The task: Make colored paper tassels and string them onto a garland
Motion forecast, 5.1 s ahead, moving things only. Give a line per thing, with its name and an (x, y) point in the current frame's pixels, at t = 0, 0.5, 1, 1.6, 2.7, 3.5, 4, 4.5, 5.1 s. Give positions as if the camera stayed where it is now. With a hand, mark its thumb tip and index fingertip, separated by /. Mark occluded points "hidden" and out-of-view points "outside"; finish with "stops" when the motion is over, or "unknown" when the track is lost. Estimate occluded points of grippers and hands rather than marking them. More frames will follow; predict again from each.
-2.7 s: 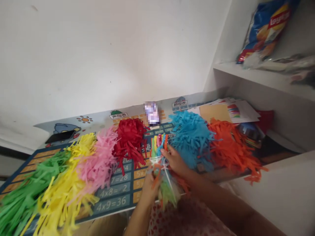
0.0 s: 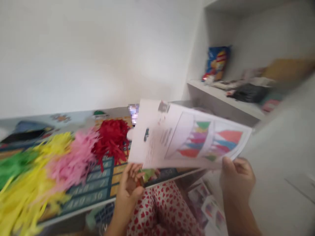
white printed packaging bag: (187, 138) outside outside outside hidden hidden outside outside outside
left hand: (141, 182)/(134, 160) outside outside outside unknown
right hand: (224, 156)/(228, 163) (191, 210)/(193, 203) (157, 228)/(160, 227) outside (193, 179)/(199, 181) (142, 111)/(142, 116) (185, 229)/(155, 230) outside outside

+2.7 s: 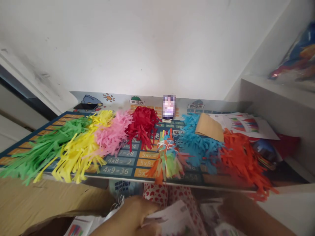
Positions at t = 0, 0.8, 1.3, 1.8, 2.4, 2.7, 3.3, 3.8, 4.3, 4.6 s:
right hand: (229, 198)/(235, 204) (175, 102)/(174, 108) outside/(176, 233) outside outside outside outside outside/(207, 235) outside outside

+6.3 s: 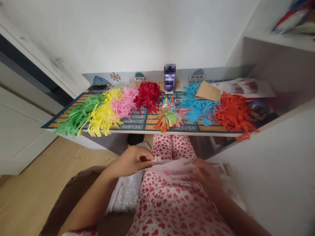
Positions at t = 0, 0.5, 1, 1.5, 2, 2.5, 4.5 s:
white printed packaging bag: (173, 170) (185, 166) (190, 174) (188, 181) (185, 171) (185, 168) (166, 175)
left hand: (155, 162)/(152, 165) (173, 153)/(168, 153) (176, 166)/(181, 163) (175, 184)/(173, 178) (180, 175)/(175, 156) (173, 170)/(165, 164) (153, 186)/(147, 183)
right hand: (193, 168)/(190, 169) (195, 159)/(193, 156) (207, 167)/(201, 164) (206, 180)/(203, 164) (196, 156)/(203, 157) (202, 170)/(204, 164) (194, 174)/(197, 175)

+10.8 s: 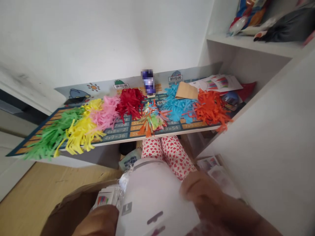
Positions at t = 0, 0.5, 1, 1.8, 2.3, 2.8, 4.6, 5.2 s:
white printed packaging bag: (155, 199) (131, 168) (138, 149) (138, 143) (137, 144) (136, 144) (184, 137) (161, 157)
right hand: (193, 205)/(185, 204) (166, 172)/(161, 173) (159, 169)/(162, 163) (155, 162)/(163, 161) (154, 164)/(162, 157) (155, 163)/(162, 158) unknown

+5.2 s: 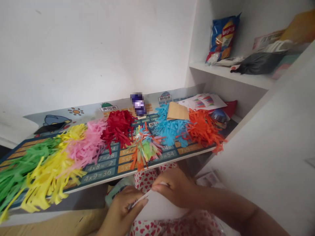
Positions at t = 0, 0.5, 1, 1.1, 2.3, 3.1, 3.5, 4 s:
white printed packaging bag: (160, 206) (159, 207) (159, 207) (160, 213) outside outside outside outside
tan paper sheet: (178, 111) (178, 112) (176, 102) (179, 109) (142, 197) (123, 227) outside (116, 227)
right hand: (153, 190)/(153, 198) (174, 105)/(177, 102) (178, 91)/(179, 91) (179, 90)/(181, 92) outside (135, 205)/(132, 199) (129, 209)/(123, 202) (136, 196)/(132, 200)

